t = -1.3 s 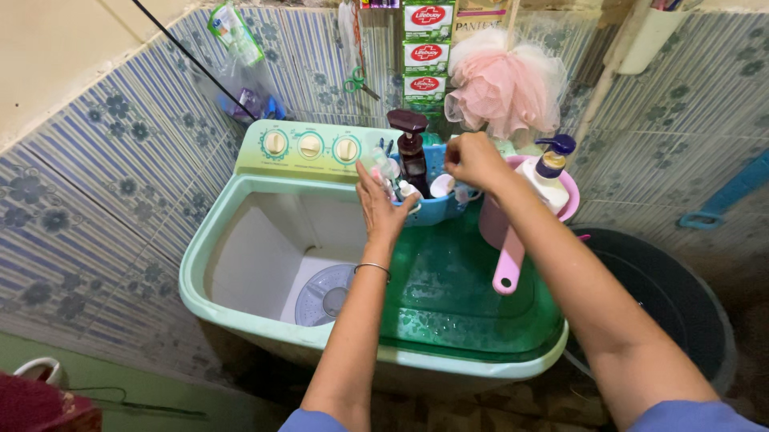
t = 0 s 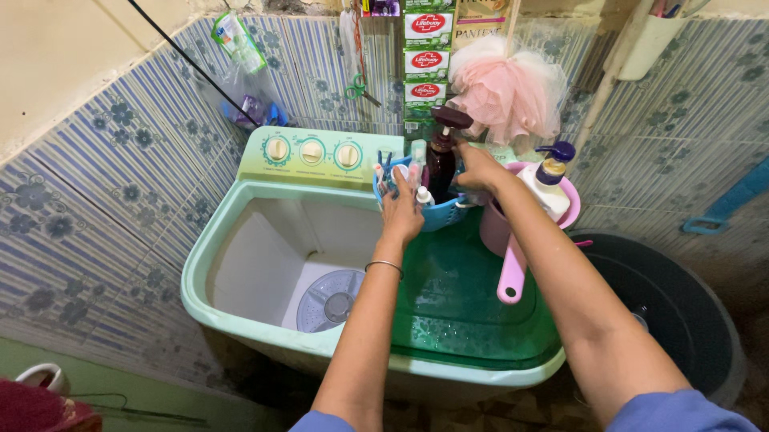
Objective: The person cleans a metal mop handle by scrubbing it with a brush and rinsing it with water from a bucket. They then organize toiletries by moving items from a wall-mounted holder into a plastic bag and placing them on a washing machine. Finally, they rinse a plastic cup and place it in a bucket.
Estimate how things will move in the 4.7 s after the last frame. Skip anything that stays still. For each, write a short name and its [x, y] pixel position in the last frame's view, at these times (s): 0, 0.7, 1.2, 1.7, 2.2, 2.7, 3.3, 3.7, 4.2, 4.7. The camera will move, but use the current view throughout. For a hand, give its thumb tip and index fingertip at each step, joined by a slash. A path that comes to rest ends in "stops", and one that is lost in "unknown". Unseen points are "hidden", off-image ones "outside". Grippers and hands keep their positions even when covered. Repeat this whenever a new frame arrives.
dark brown pump bottle: [442, 154] [418, 152] [434, 147] [429, 150] [430, 152] [435, 150] [452, 144] [457, 144] [455, 143] [449, 147]
bunch of toothbrushes and tubes: [392, 173] [388, 170] [390, 166] [382, 155] [379, 158] [384, 156] [389, 164] [392, 170] [393, 169] [388, 174]
left hand: [418, 207]/[393, 168] [418, 207]/[386, 165] [428, 182]/[386, 149] [421, 166]/[415, 149] [414, 166]/[411, 143] [412, 171]/[416, 138] [393, 147]/[387, 127] [377, 155]/[354, 150] [378, 169]/[377, 168] [428, 203]/[386, 179]
right hand: [456, 181]/[454, 145] [410, 172]/[429, 148] [421, 167]/[442, 139] [448, 186]/[453, 166] [459, 165]/[451, 140] [453, 163]/[458, 142] [435, 163]/[458, 144] [444, 164]/[469, 141] stops

